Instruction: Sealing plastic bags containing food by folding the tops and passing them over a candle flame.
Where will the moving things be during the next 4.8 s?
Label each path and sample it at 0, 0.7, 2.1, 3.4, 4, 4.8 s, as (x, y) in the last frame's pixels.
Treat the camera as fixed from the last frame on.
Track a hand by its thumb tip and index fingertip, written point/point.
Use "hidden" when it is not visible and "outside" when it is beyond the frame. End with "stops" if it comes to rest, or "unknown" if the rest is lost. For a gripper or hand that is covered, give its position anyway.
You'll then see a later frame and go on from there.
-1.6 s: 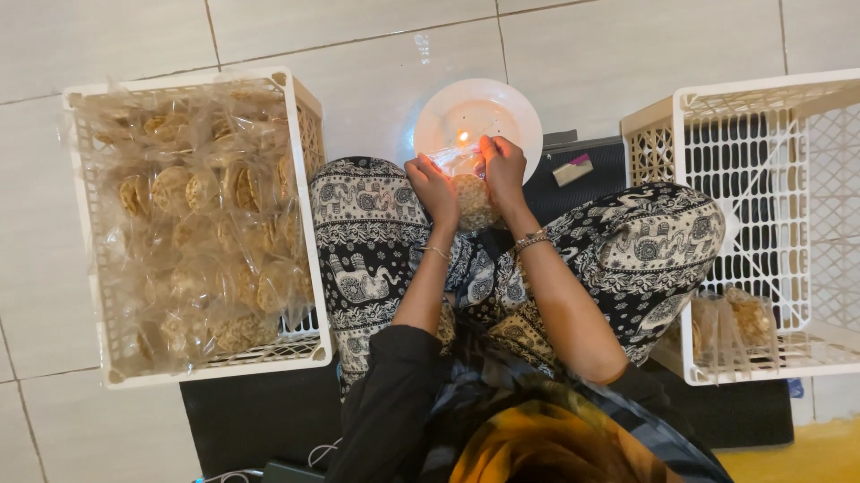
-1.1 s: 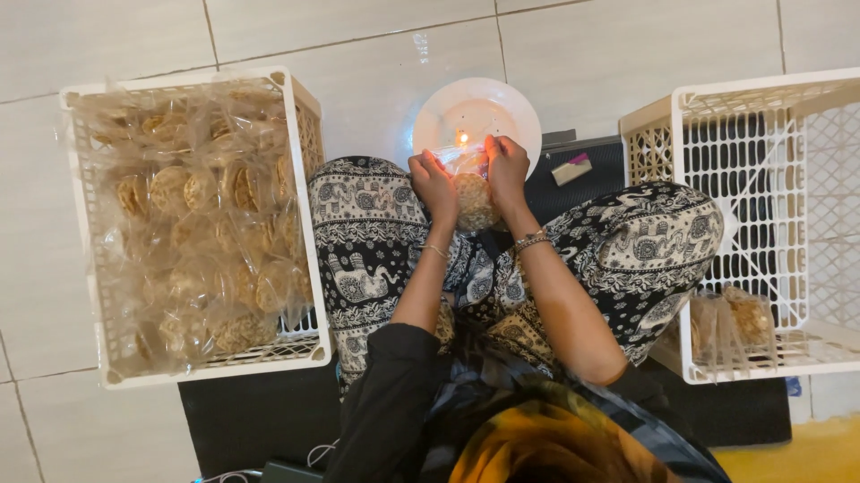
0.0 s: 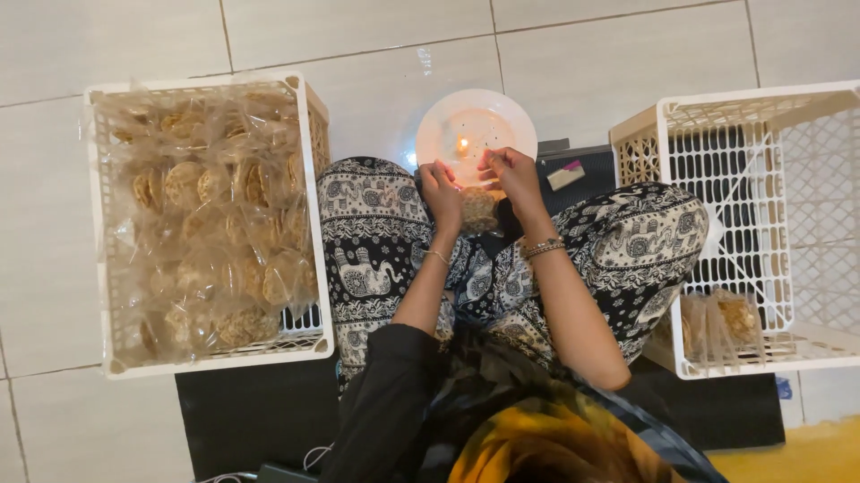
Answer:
clear plastic bag of round crackers: (478, 204) (481, 214) (484, 228) (475, 215) (475, 204) (477, 200)
left hand: (430, 159)/(443, 172) (442, 170)/(453, 183) (457, 188)/(464, 198) (438, 173)/(439, 180) (437, 168)/(440, 176) (437, 164)/(443, 172)
right hand: (488, 150)/(485, 161) (484, 176)/(488, 174) (484, 207)/(480, 190) (494, 169)/(493, 174) (491, 161)/(488, 167) (492, 158)/(489, 164)

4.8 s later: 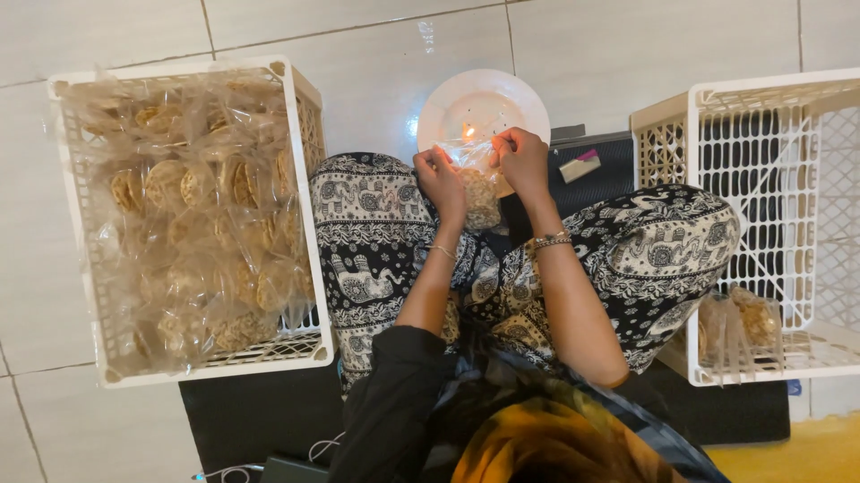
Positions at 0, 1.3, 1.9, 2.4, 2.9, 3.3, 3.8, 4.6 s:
left hand: (436, 148)/(442, 157) (446, 154)/(449, 162) (445, 155)/(450, 160) (441, 152)/(445, 156) (442, 155)/(446, 158) (448, 153)/(452, 157) (453, 151)/(458, 156) (450, 146)/(455, 151)
right hand: (496, 142)/(492, 148) (505, 152)/(501, 156) (728, 257)/(691, 289) unknown

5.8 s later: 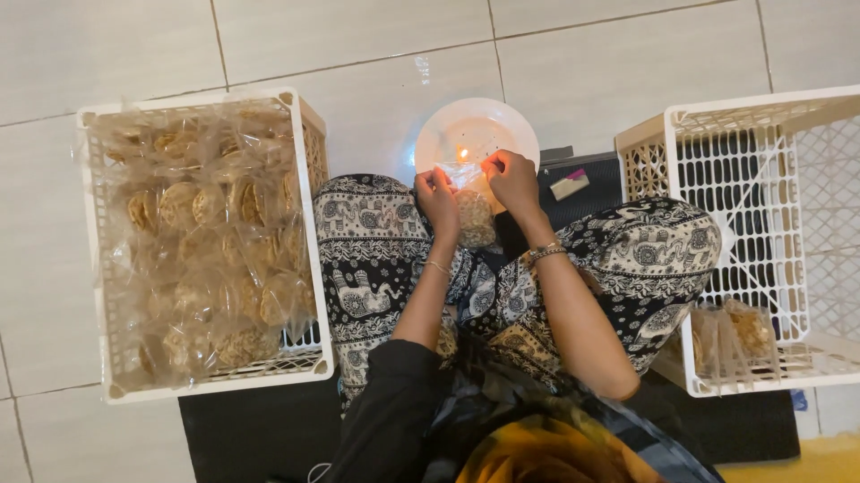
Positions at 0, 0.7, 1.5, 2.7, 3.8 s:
clear plastic bag of round crackers: (473, 209) (474, 209) (477, 209) (476, 213) (482, 232)
left hand: (437, 168)/(441, 177) (440, 165)/(445, 176) (445, 164)/(450, 174) (441, 169)/(446, 177) (459, 190)/(463, 195)
right hand: (488, 167)/(485, 171) (489, 166)/(487, 169) (492, 167)/(491, 169) (492, 170)/(488, 174) (478, 193)/(480, 184)

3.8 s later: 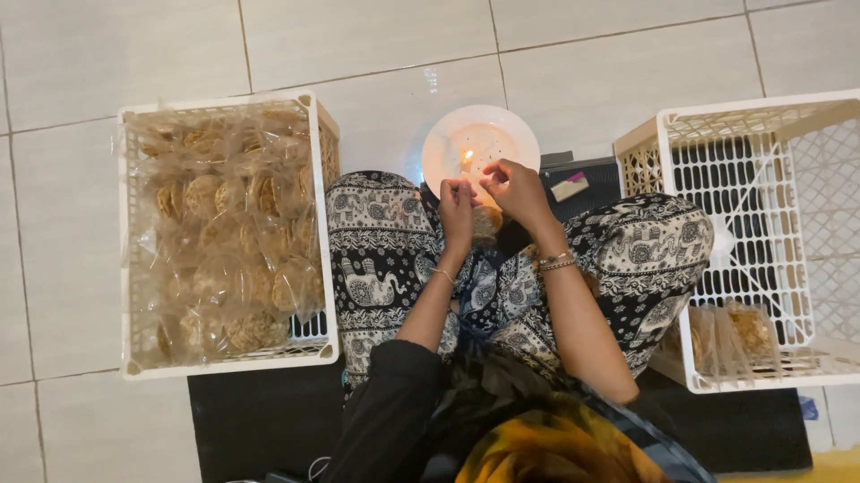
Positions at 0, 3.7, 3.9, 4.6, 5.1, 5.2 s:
left hand: (464, 180)/(468, 186) (398, 306)/(395, 292) (437, 168)/(430, 156) (466, 166)/(459, 170) stops
right hand: (482, 183)/(484, 175) (505, 155)/(496, 166) stops

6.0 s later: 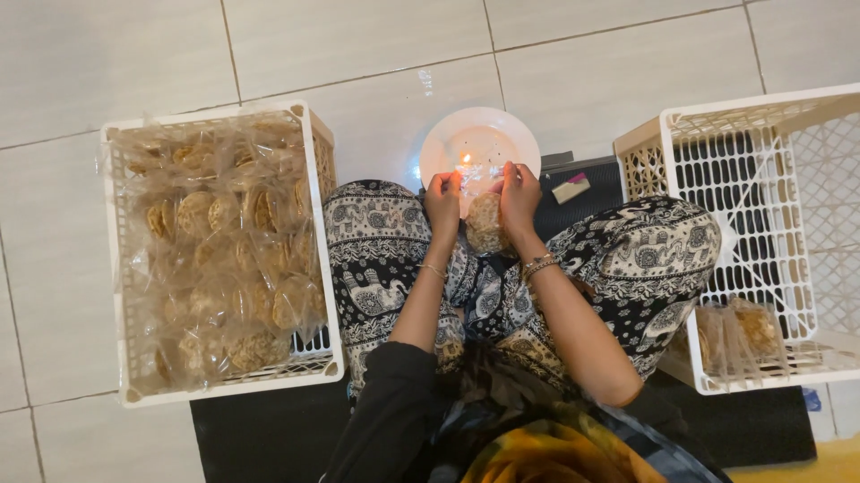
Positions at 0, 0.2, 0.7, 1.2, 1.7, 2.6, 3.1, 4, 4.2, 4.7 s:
right hand: (508, 164)/(497, 174) (509, 166)/(499, 175) (484, 175)/(487, 169) (478, 183)/(480, 178) (475, 182)/(476, 180) (488, 173)/(489, 174) stops

